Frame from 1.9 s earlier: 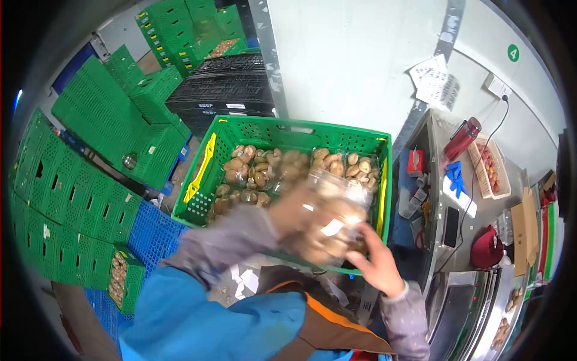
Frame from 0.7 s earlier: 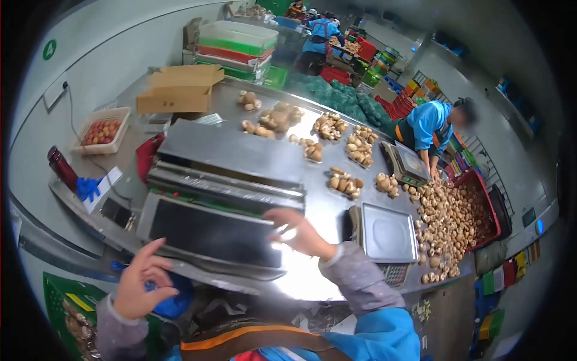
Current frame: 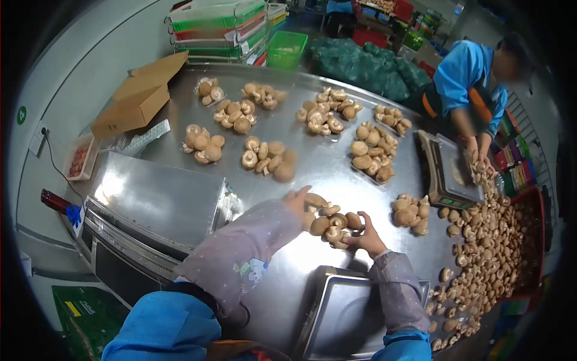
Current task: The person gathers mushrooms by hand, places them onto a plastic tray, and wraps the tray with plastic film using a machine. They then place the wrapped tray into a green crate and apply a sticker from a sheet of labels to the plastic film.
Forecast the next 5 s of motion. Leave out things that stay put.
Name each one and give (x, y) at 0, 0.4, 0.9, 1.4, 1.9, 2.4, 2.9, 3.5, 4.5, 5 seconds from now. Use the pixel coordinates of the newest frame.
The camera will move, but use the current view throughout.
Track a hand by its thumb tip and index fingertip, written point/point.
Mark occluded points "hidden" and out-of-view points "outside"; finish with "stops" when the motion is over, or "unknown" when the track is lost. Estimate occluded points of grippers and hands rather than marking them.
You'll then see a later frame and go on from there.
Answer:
clear tray of mushrooms: (330, 222) (279, 221) (130, 203) (128, 202) (121, 208) (92, 200) (92, 200) (161, 220) (157, 297) (140, 344)
clear plastic wrapping film: (135, 239) (135, 239) (135, 239) (135, 239) (135, 239) (128, 245) (92, 222) (159, 225) (145, 243) (145, 243)
left hand: (312, 227)/(305, 188) (247, 229)/(253, 168) (126, 211)/(128, 169) (128, 187)/(132, 172) (125, 222)/(128, 183) (87, 222)/(94, 219) (54, 187)/(59, 187) (132, 191)/(137, 205) (109, 264)/(108, 270) (90, 318)/(92, 303)
right hand: (344, 241)/(357, 214) (301, 247)/(320, 201) (153, 217)/(169, 184) (159, 191)/(162, 179) (153, 198)/(159, 182) (167, 283)/(156, 272) (109, 250)/(114, 251) (146, 194)/(158, 209) (180, 299)/(179, 310) (124, 330)/(123, 324)

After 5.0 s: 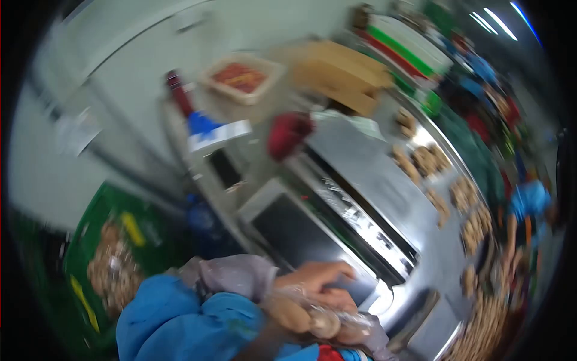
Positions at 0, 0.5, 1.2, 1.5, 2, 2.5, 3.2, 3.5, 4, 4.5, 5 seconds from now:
clear tray of mushrooms: (320, 320) (246, 264) (120, 242) hidden hidden hidden hidden hidden hidden hidden hidden
clear tray of mushrooms: (438, 206) (438, 206) (438, 206) (438, 206) (438, 206) (431, 208) (457, 254) (445, 210) (397, 188) stops
clear plastic wrapping film: (353, 215) (353, 215) (353, 215) (353, 215) (353, 215) (353, 215) (353, 215) (353, 215) (353, 215) (369, 221) (383, 208)
left hand: (343, 298)/(358, 280) (198, 300)/(215, 282) (104, 260)/(97, 249) (106, 202)/(101, 190) (304, 261)/(308, 243) (417, 237)/(421, 224) (443, 256)/(444, 228) (425, 211)/(430, 175) (349, 173)/(367, 156) (334, 170)/(337, 179) (381, 167)/(373, 172)
right hand: (304, 305)/(298, 296) (225, 294)/(220, 257) (125, 274)/(121, 266) (195, 276)/(194, 264) (451, 242)/(449, 239) (433, 223)/(433, 221) (457, 265)/(457, 258) (454, 230)/(451, 221) (427, 252)/(426, 242) (441, 264)/(436, 266) (418, 201)/(411, 207)

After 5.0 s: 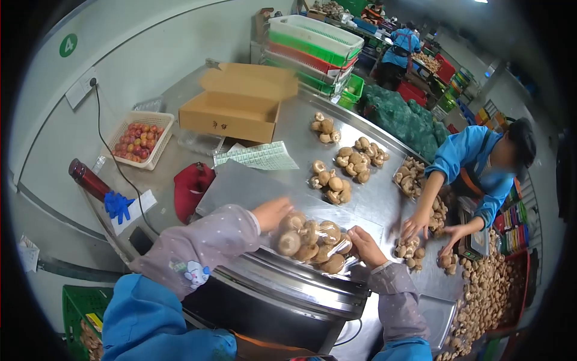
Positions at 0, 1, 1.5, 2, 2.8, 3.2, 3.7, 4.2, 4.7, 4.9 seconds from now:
clear tray of mushrooms: (312, 242) (266, 336) outside outside outside outside hidden hidden hidden hidden
clear tray of mushrooms: (410, 253) (410, 253) (410, 253) (410, 253) (410, 253) (410, 253) (410, 253) (413, 251) (405, 244) (379, 233)
clear plastic wrapping film: (312, 248) (285, 284) stops
left hand: (291, 209)/(286, 215) (234, 300)/(226, 307) outside/(275, 359) outside outside outside outside (416, 263)/(412, 227) (404, 250)/(405, 219) (375, 249)/(379, 203)
right hand: (349, 233)/(344, 240) (325, 328)/(320, 337) outside/(275, 360) outside outside outside (349, 336)/(352, 317) (426, 252)/(425, 251) (427, 246)/(425, 240) (414, 239)/(411, 229)

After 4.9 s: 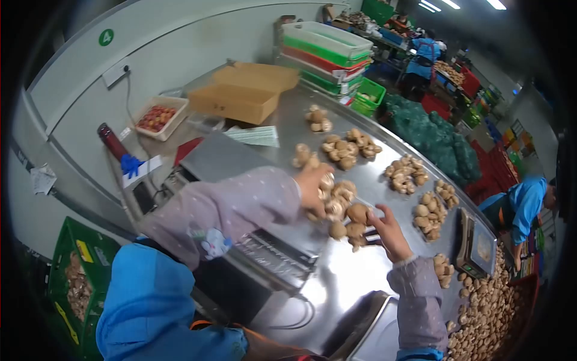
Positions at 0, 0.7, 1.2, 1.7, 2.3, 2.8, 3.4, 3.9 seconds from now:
clear tray of mushrooms: (341, 210) (268, 200) (267, 202) (269, 204) (264, 193) (264, 200) (272, 203) (270, 204)
small mushroom: hidden hidden (219, 244) (246, 300) (273, 345) (305, 295) (282, 225) (282, 221)
left hand: (320, 216)/(331, 170) (250, 200)/(268, 170) (245, 199)/(266, 169) (249, 198)/(264, 172) (246, 172)/(259, 159) (247, 184)/(255, 168) (256, 204)/(270, 182) (252, 203)/(269, 183)
right hand: (370, 214)/(374, 207) (259, 187)/(272, 169) (256, 202)/(266, 183) (221, 291)/(220, 273) (272, 352)/(287, 348) (296, 302)/(312, 294) (273, 225)/(288, 215) (281, 226)/(288, 216)

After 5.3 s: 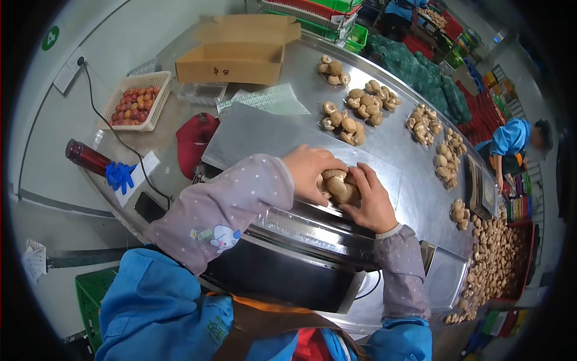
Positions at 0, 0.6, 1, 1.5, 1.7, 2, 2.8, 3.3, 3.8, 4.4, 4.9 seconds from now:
clear tray of mushrooms: (338, 187) (329, 182) (329, 182) (317, 181) (320, 179) (322, 179) (331, 181) hidden hidden (329, 182) (329, 182)
small mushroom: hidden (331, 217) (326, 251) (329, 187) hidden hidden hidden hidden hidden hidden hidden
left hand: (323, 204)/(343, 172) (281, 195)/(298, 171) (271, 194)/(284, 180) (294, 193)/(308, 149) (303, 200)/(317, 150) (307, 199)/(319, 148) (320, 197)/(327, 165) (327, 208)/(324, 183) (325, 276)/(316, 263) (204, 203)/(230, 202) (241, 210)/(252, 205)
right hand: (343, 208)/(353, 169) (381, 239)/(387, 216) (326, 260)/(324, 243) (328, 187)/(330, 166) (327, 188)/(329, 164) (327, 189)/(335, 156) (326, 168)/(329, 150) (337, 162)/(336, 148) (247, 272)/(241, 256) (402, 269)/(397, 265) (385, 254)/(381, 256)

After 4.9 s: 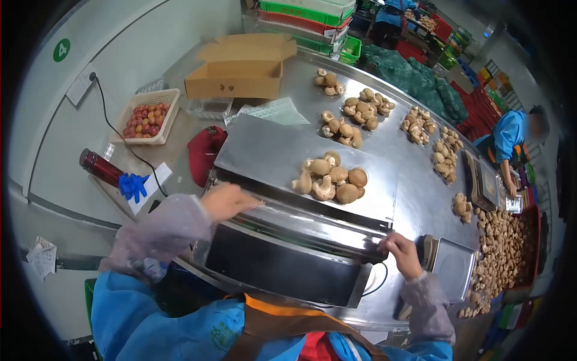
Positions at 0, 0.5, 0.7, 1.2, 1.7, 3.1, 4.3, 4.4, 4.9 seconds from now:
clear tray of mushrooms: (330, 178) (330, 178) (330, 178) (330, 178) (330, 178) (298, 270) (240, 349) outside outside
clear plastic wrapping film: (307, 224) (324, 187) (315, 200) (317, 209) (319, 214) (308, 226) hidden hidden hidden
left hand: (251, 205)/(261, 201) (251, 165)/(258, 175) (251, 166)/(259, 175) (252, 172)/(264, 174) (255, 185)/(265, 194) (276, 252)/(256, 257) (271, 326)/(269, 313) (248, 344)/(246, 332) unknown
right hand: (387, 242)/(384, 245) (391, 229)/(388, 221) (374, 232)/(368, 227) (379, 224)/(381, 216) (397, 211)/(395, 214) (334, 266)/(340, 273) outside outside outside

